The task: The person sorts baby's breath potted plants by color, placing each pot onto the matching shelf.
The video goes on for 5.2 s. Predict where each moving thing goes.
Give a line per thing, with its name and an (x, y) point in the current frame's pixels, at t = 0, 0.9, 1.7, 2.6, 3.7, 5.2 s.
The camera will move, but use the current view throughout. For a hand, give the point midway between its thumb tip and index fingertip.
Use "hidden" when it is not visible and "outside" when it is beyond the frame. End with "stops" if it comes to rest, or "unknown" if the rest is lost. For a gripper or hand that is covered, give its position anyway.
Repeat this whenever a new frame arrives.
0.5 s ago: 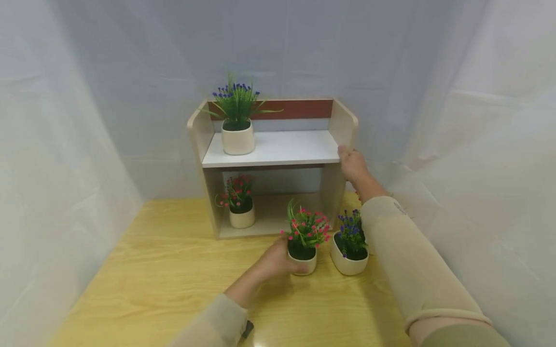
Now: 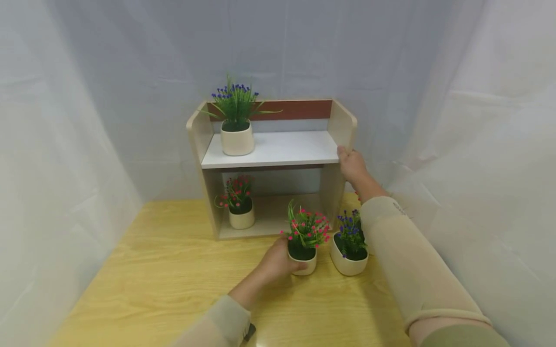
pink-flowered plant in cream pot: (303, 244) (297, 233) (281, 222) (278, 212) (278, 207) (278, 206)
left hand: (294, 248) (289, 238) (275, 224) (268, 216) (266, 212) (243, 203)
right hand: (331, 150) (331, 151) (331, 150) (331, 151) (331, 151) (345, 161)

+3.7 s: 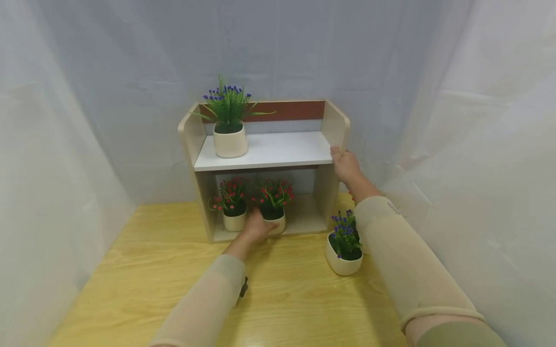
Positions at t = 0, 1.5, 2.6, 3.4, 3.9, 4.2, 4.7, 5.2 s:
left hand: (261, 213) (237, 205) (181, 161) (192, 152) stops
right hand: (325, 151) (339, 161) (380, 228) (343, 251) (342, 252) (341, 252) (341, 251) (338, 243)

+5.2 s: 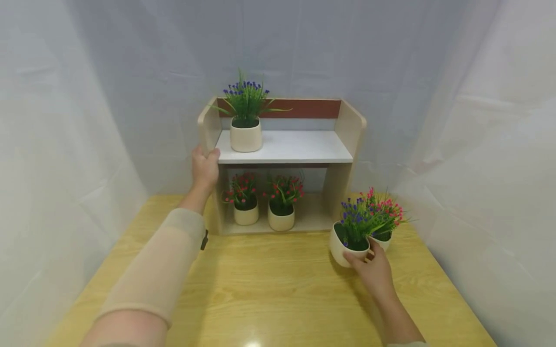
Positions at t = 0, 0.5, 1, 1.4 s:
purple-flowered plant in cream pot: (352, 234) (345, 219) (338, 198) (334, 179)
right hand: (346, 242) (341, 228) (334, 208) (330, 189)

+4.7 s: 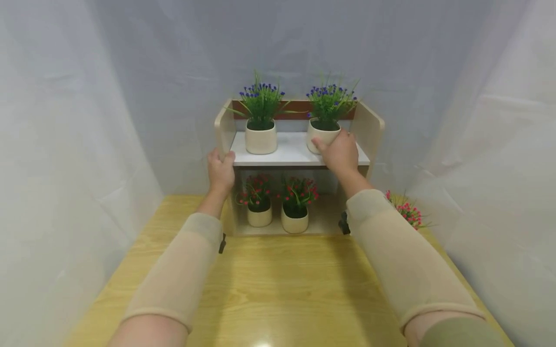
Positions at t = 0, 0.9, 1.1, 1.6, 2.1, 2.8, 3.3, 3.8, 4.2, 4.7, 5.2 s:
pink-flowered plant in cream pot: (403, 219) (403, 219) (403, 219) (403, 219) (403, 219) (403, 219) (403, 219) (403, 219) (403, 219) (397, 229) (396, 228)
right hand: (318, 137) (329, 141) (332, 145) (344, 161) (369, 183) (405, 212) (421, 231) (407, 239) (398, 235) (390, 235) (389, 236)

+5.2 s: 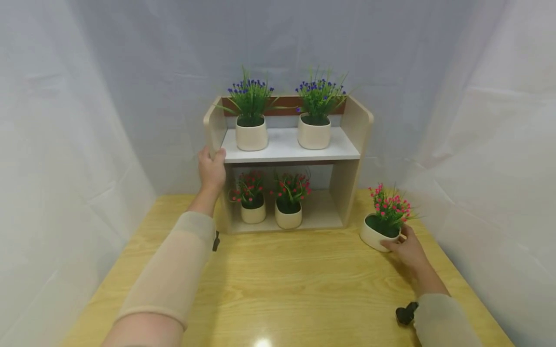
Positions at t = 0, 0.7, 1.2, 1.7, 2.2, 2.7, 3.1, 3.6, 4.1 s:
pink-flowered plant in cream pot: (384, 221) (380, 220) (364, 220) (342, 217) (333, 212) (329, 207) (327, 203) (325, 199) (325, 197)
right hand: (381, 229) (375, 228) (359, 229) (339, 225) (330, 221) (326, 217) (323, 214) (320, 210) (319, 208)

